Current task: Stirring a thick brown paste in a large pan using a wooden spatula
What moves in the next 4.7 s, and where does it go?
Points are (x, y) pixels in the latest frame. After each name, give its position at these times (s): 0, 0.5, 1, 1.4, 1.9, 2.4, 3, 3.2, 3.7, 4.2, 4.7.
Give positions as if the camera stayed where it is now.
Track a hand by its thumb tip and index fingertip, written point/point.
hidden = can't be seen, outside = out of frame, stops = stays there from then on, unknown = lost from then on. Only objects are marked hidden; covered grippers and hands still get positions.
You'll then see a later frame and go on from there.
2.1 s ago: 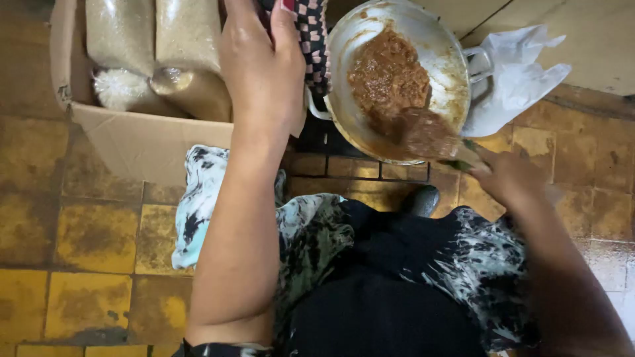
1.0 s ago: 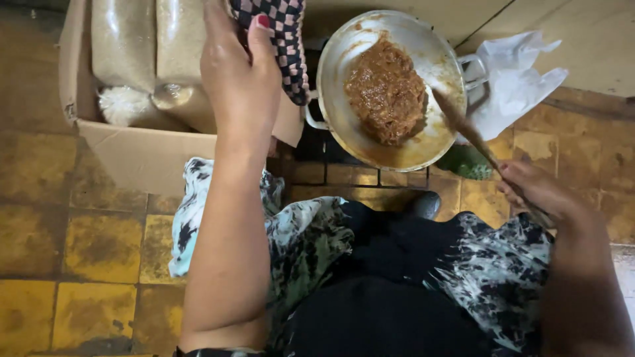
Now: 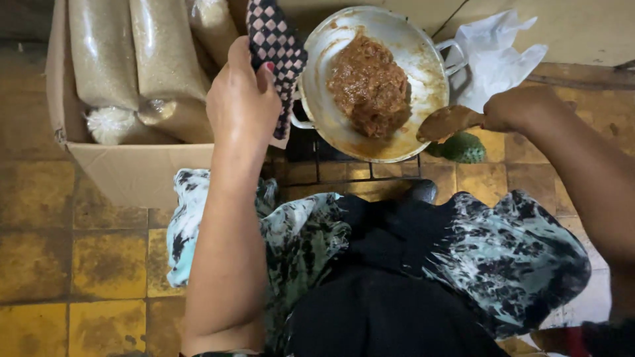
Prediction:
wooden spatula: (468, 120) (454, 120) (446, 116) (446, 105) (450, 89) (459, 78) (440, 67) (440, 58) (435, 44) (424, 42) (392, 43)
pink and black checkered potholder: (278, 55) (273, 51) (276, 45) (271, 47) (271, 40) (273, 40) (272, 43) (275, 49) (285, 43) (282, 48) (280, 41)
left hand: (263, 68)/(247, 42) (257, 60)/(238, 26) (262, 59)/(242, 25) (257, 63)/(236, 28) (258, 63)/(240, 30) (256, 63)/(239, 31) (257, 68)/(240, 34) (262, 77)/(244, 42) (274, 79)/(256, 40) (272, 84)/(253, 45) (268, 75)/(252, 35)
right hand: (491, 121)/(504, 133) (460, 119)/(472, 123) (445, 124)/(457, 120) (455, 115)/(462, 112) (463, 106)/(463, 107) (473, 93)/(477, 87) (453, 81)/(454, 72) (455, 70)/(462, 64) (449, 55)/(454, 40) (441, 52)/(443, 37) (410, 77)/(405, 33)

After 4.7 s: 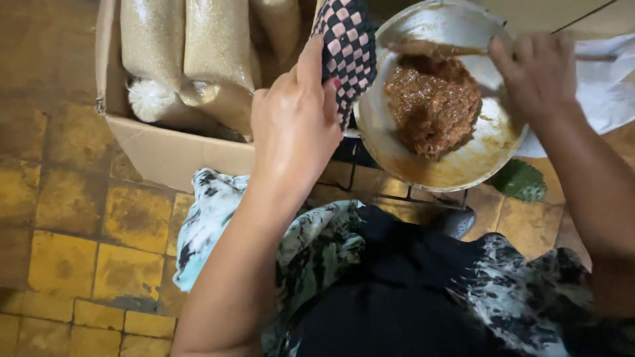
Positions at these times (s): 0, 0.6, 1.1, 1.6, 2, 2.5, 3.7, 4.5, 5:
wooden spatula: (476, 52) (532, 120) (540, 144) (519, 125) (526, 115) (537, 113) (543, 145) (529, 162) (511, 170)
pink and black checkered potholder: (347, 50) (347, 51) (346, 51) (348, 41) (346, 44) (347, 49) (339, 50) (338, 44) (336, 59)
left hand: (323, 86)/(315, 38) (325, 75)/(315, 32) (325, 68)/(310, 19) (330, 73)/(318, 22) (325, 72)/(315, 25) (325, 71)/(314, 26) (319, 63)/(306, 20) (313, 64)/(303, 19) (310, 64)/(299, 13)
right hand: (486, 96)/(496, 42) (580, 148)/(557, 113) (555, 170)/(560, 174) (532, 145)/(537, 141) (537, 136)/(541, 122) (561, 120)/(567, 136) (543, 148)/(579, 141) (539, 164)/(559, 118) (536, 174)/(549, 178)

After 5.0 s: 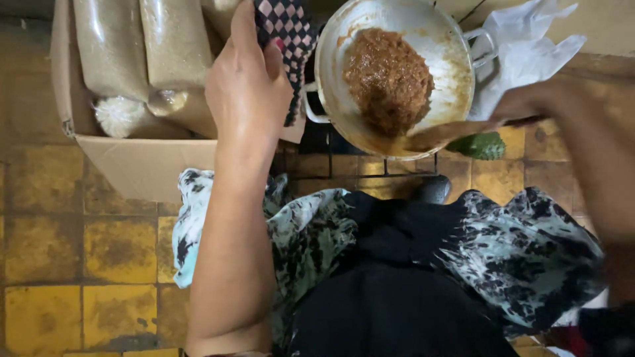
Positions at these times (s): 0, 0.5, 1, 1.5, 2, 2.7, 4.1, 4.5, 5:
wooden spatula: (466, 129) (443, 138) (434, 139) (426, 146) (357, 87) (406, 112) (403, 93) (425, 101) (468, 114)
pink and black checkered potholder: (289, 42) (283, 43) (268, 41) (268, 40) (275, 35) (285, 33) (272, 33) (287, 34) (311, 57)
left hand: (266, 50)/(247, 2) (265, 47)/(244, 5) (251, 55)/(225, 11) (252, 59)/(228, 18) (259, 53)/(237, 11) (270, 43)/(249, 5) (259, 52)/(236, 15) (271, 49)/(250, 11) (298, 78)/(288, 57)
right hand: (487, 127)/(499, 129) (461, 140)/(463, 138) (451, 144)/(446, 144) (430, 145)/(429, 144) (365, 96)/(355, 99) (412, 120)/(391, 129) (407, 92)/(406, 111) (426, 111)/(409, 122) (481, 126)/(501, 115)

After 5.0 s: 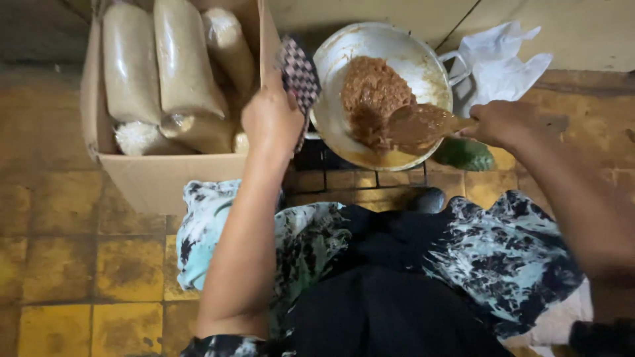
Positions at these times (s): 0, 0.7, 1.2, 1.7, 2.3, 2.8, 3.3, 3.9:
wooden spatula: (446, 124) (470, 122) (471, 107) (423, 138) (370, 111) (420, 129) (417, 140) (448, 114)
pink and black checkered potholder: (299, 79) (297, 162) (301, 120) (306, 120) (303, 121) (306, 118) stops
left hand: (288, 97)/(279, 81) (291, 171)/(279, 169) (295, 130)/(290, 126) (300, 126)/(290, 122) (298, 129)/(291, 126) (302, 126)/(296, 126) (306, 125)/(301, 123) (306, 126)/(301, 128)
right hand: (458, 134)/(476, 123) (477, 129)/(496, 125) (484, 120)/(493, 110) (428, 146)/(439, 139) (371, 108)/(379, 133) (428, 131)/(411, 141) (413, 152)/(429, 146) (470, 123)/(477, 117)

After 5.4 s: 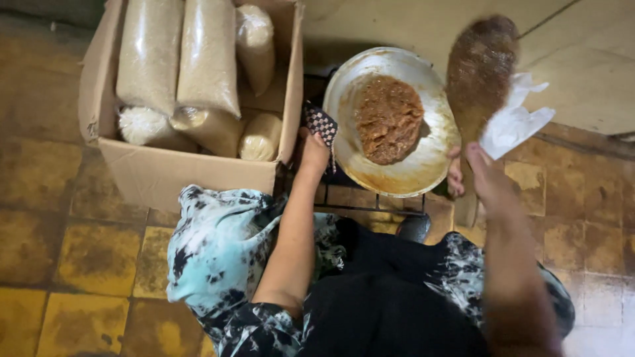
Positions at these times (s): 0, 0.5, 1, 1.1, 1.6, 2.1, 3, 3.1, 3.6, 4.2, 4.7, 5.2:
wooden spatula: (474, 114) (459, 155) (373, 127) (376, 117) (439, 171) (423, 171) (416, 165) (393, 161) (403, 129) (473, 113) (486, 158) (445, 121)
right hand: (467, 150)/(450, 158) (474, 150)/(479, 174) (363, 140)/(364, 147) (377, 119)/(369, 129) (445, 169)/(427, 183) (436, 167)/(441, 173) (421, 177)/(432, 175) (396, 173)/(406, 171) (411, 128)/(397, 136) (452, 150)/(459, 160) (499, 171)/(517, 176) (450, 132)/(462, 127)

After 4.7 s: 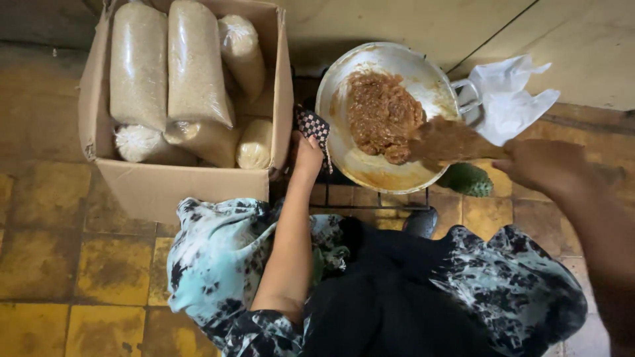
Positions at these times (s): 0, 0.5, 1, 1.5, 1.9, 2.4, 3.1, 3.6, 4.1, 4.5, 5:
wooden spatula: (481, 149) (441, 113) (423, 106) (476, 108) (424, 161) (378, 121) (439, 131) (470, 145) (436, 151) (367, 128) (421, 138)
right hand: (495, 162)/(515, 166) (447, 124)/(458, 118) (433, 107)/(432, 109) (499, 114)/(499, 110) (425, 169)/(433, 163) (377, 120)/(372, 136) (433, 151)/(431, 166) (489, 144)/(503, 163) (448, 164)/(450, 156) (365, 137)/(367, 148) (423, 141)/(407, 156)

